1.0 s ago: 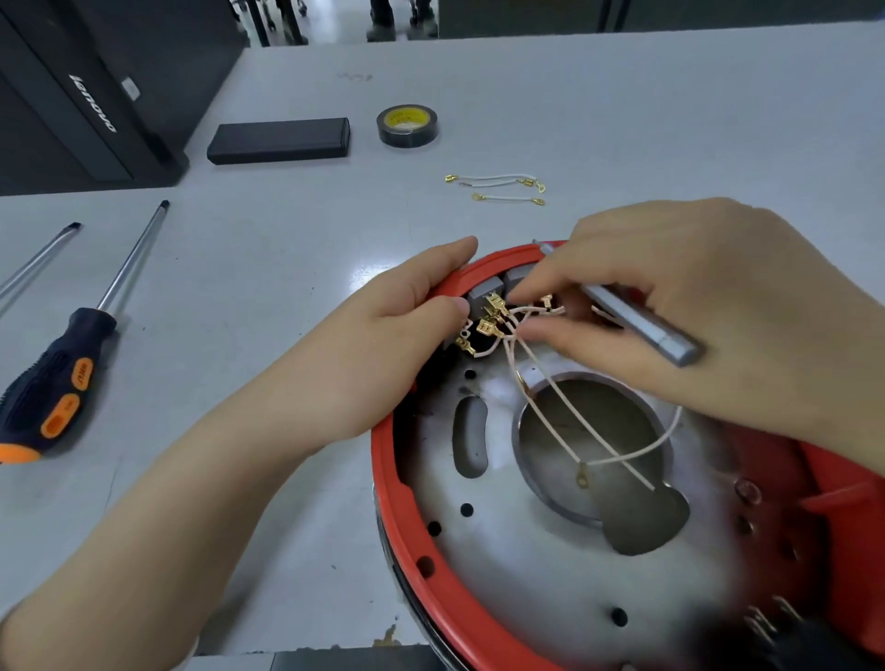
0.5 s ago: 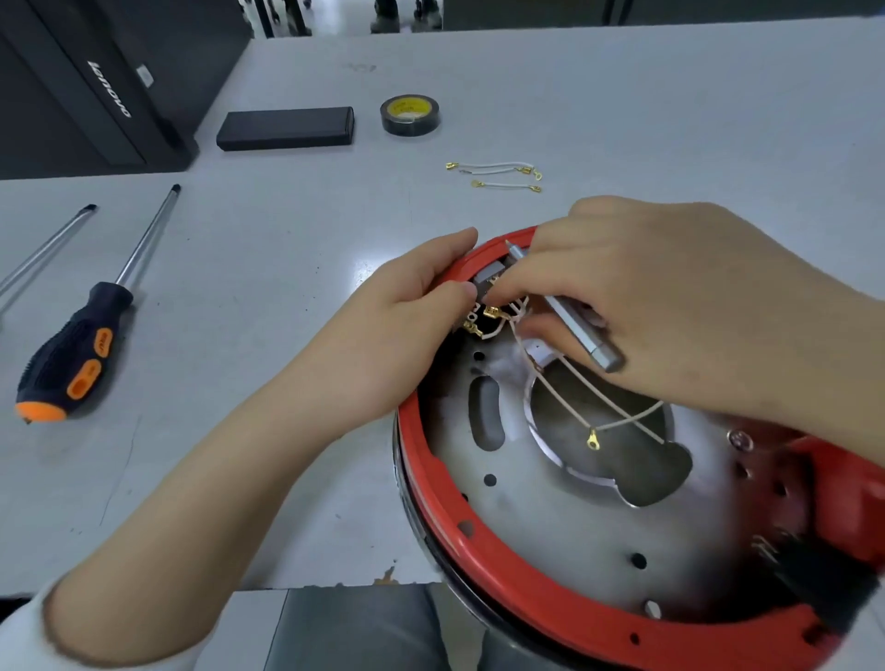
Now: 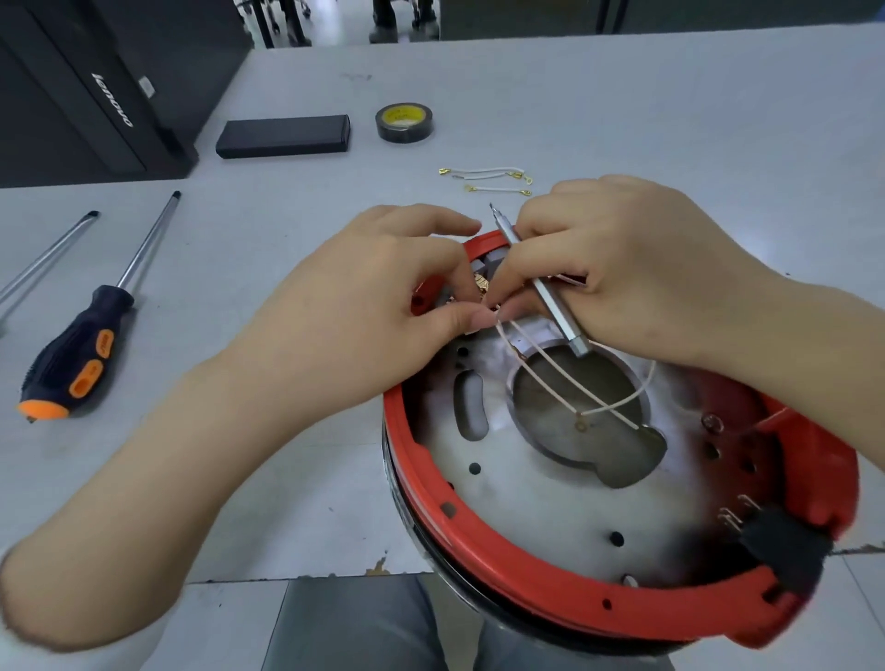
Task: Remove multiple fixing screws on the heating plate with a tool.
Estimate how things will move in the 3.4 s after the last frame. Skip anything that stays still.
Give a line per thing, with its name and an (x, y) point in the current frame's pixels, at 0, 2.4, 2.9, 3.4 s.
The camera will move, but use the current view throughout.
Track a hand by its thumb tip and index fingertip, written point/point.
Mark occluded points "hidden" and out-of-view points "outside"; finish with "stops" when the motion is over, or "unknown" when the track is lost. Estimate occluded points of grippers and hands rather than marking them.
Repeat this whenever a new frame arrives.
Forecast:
round red heating plate housing: (615, 436) (600, 438) (605, 458) (603, 472)
slim silver precision screwdriver: (542, 286) hidden hidden (560, 300)
white wire with brass terminals: (579, 416) hidden hidden (551, 472)
left hand: (489, 312)/(474, 312) (480, 259)/(513, 236) (467, 265)/(517, 238) (495, 304)/(513, 311)

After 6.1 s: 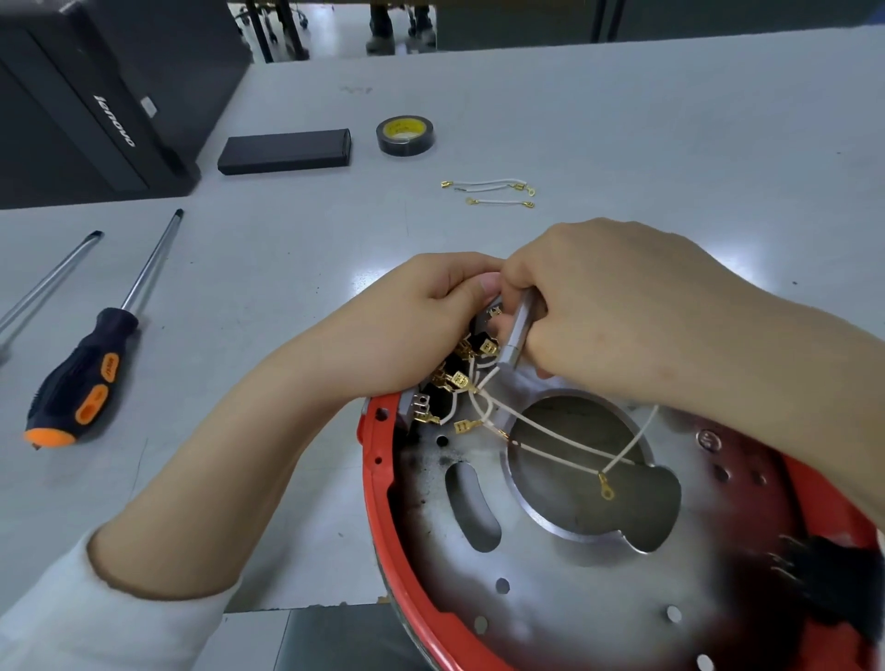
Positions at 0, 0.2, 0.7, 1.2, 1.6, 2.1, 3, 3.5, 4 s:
round red heating plate housing: (615, 498) (607, 498) (594, 500) (595, 501) (602, 499) (602, 499) (604, 492) (603, 493) (572, 475)
slim silver precision screwdriver: (523, 318) (510, 321) (512, 316) (518, 313) (508, 317) (514, 316) hidden hidden (598, 269)
white wire with brass terminals: (603, 476) (596, 477) (596, 479) (595, 479) (590, 480) (592, 480) hidden hidden (598, 455)
left hand: (500, 274)/(547, 294) (498, 273)/(542, 298) (497, 271)/(539, 302) (501, 272)/(539, 308) (499, 274)/(528, 314) (501, 273)/(535, 311) (503, 276)/(536, 301) (504, 276)/(537, 304) (496, 264)/(537, 274)
right hand: (478, 323)/(520, 324) (481, 327)/(519, 325) (490, 312)/(513, 316) (494, 316)/(520, 322) (483, 313)/(516, 322) (495, 326)/(523, 329) unknown

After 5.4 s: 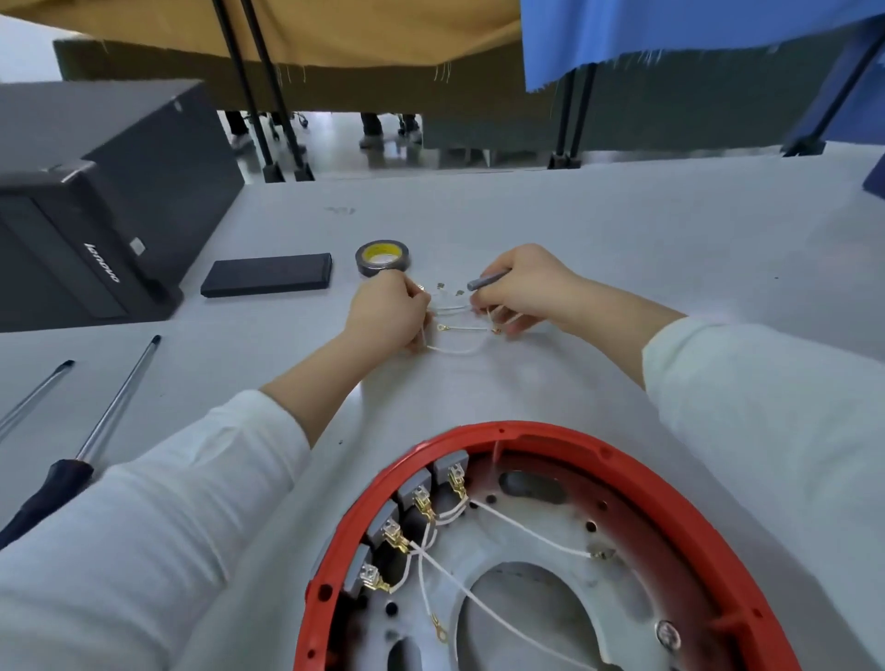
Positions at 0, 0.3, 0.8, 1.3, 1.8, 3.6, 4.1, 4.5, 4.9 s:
round red heating plate housing: (546, 636) (546, 636) (544, 634) (519, 567) (531, 578) (525, 585) (531, 580) (532, 579) (528, 573)
slim silver precision screwdriver: (492, 279) (503, 278) (552, 404) (574, 373) (510, 397) (541, 424) (534, 413) (529, 404) (523, 394)
white wire with brass terminals: (454, 350) (448, 352) (427, 334) stops
left hand: (418, 290)/(422, 305) (419, 287)/(411, 290) (454, 398)/(471, 411) (446, 393)/(485, 397) (453, 388)/(483, 381) (444, 403)/(479, 378) (444, 403)/(479, 379) (443, 400)/(477, 380) (475, 422)/(486, 404)
right hand: (477, 304)/(475, 299) (444, 323)/(487, 283) (498, 476)/(521, 414) (502, 388)/(554, 374) (474, 371)/(494, 390) (516, 426)/(495, 421) unknown

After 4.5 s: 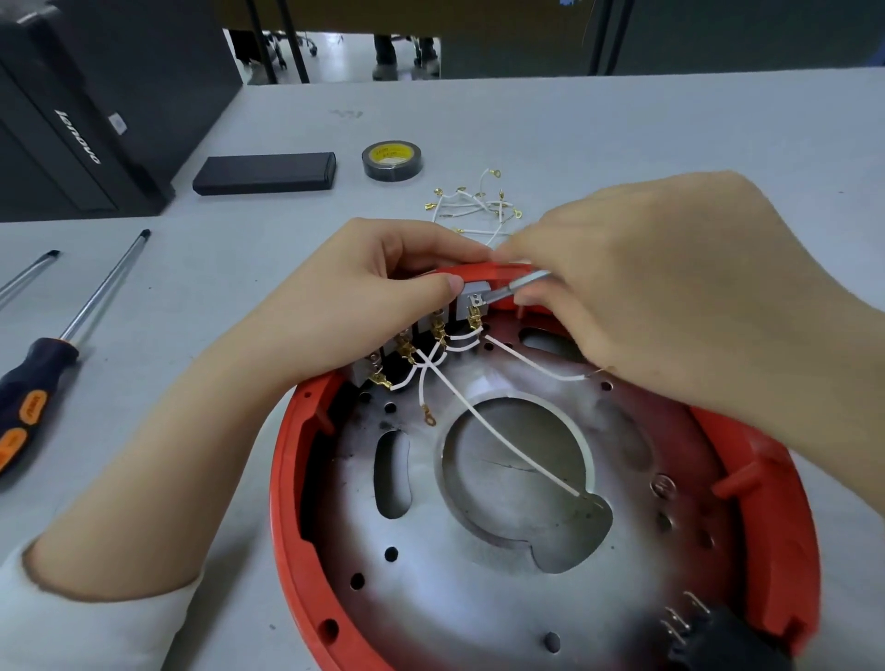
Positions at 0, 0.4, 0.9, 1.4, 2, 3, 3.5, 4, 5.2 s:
slim silver precision screwdriver: (556, 275) (550, 261) (543, 248) (552, 248) (529, 229) (545, 234) (539, 241) (541, 226) (553, 258)
left hand: (455, 283)/(495, 260) (491, 303)/(505, 283) (462, 261)/(493, 257) stops

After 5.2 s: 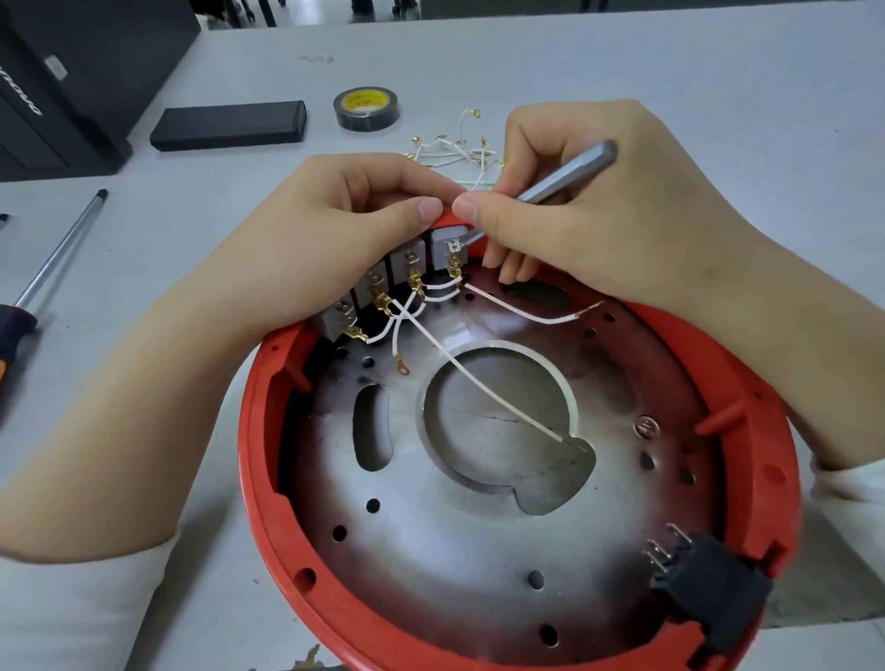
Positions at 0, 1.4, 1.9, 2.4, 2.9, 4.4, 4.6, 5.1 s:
round red heating plate housing: (516, 436) (513, 438) (515, 441) (511, 440) (510, 440) (511, 440) (515, 441) (536, 450)
slim silver precision screwdriver: (535, 194) (495, 141) (513, 156) (521, 170) (514, 159) (510, 140) (544, 127) (510, 183)
left hand: (440, 206)/(470, 202) (443, 207)/(477, 201) (439, 205)/(474, 199) (438, 207)/(466, 200) (439, 205)/(469, 199) (437, 206)/(468, 197) (437, 207)/(468, 200) (439, 212)/(471, 222)
right hand: (459, 197)/(508, 218) (460, 190)/(491, 181) (428, 154)/(493, 202) (458, 113)/(503, 199) (438, 143)/(489, 202) (443, 109)/(477, 188) (445, 109)/(488, 169) (421, 185)/(491, 198)

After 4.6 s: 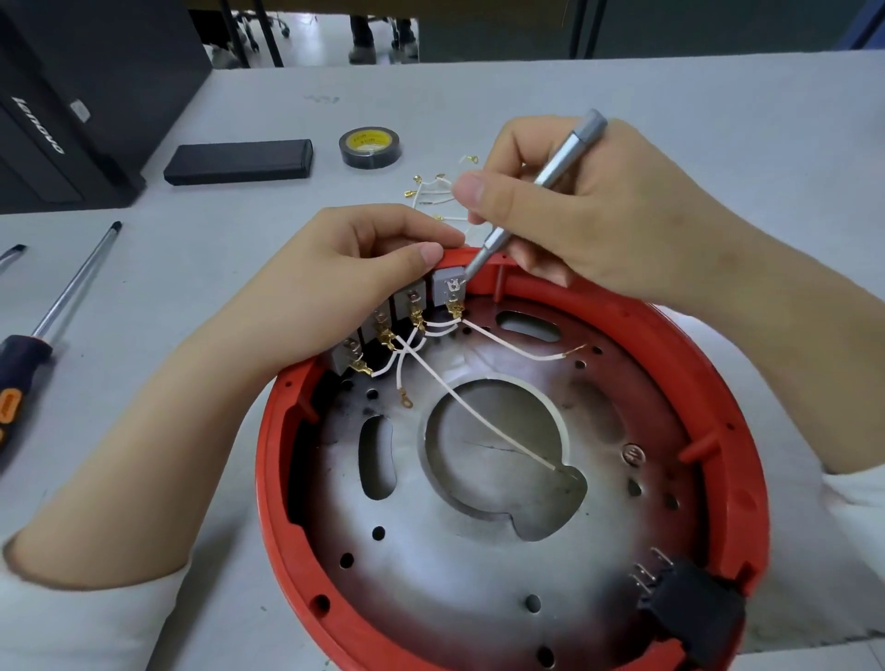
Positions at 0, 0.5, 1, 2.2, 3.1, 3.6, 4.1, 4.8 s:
round red heating plate housing: (512, 470) (532, 479) (529, 481) stops
slim silver precision screwdriver: (536, 190) (506, 237) (503, 245) (477, 227) (472, 219) (489, 237) (475, 216) (484, 229)
left hand: (439, 250)/(468, 244) (442, 255)/(470, 265) (434, 251)/(472, 273) (431, 251)/(466, 269) (440, 247)/(479, 270) (439, 244)/(476, 261) stops
right hand: (449, 173)/(487, 223) (426, 235)/(490, 249) (432, 236)/(501, 251) (417, 245)/(465, 242) (419, 225)/(467, 242) (423, 212)/(483, 251) (412, 211)/(473, 237) (426, 209)/(480, 245)

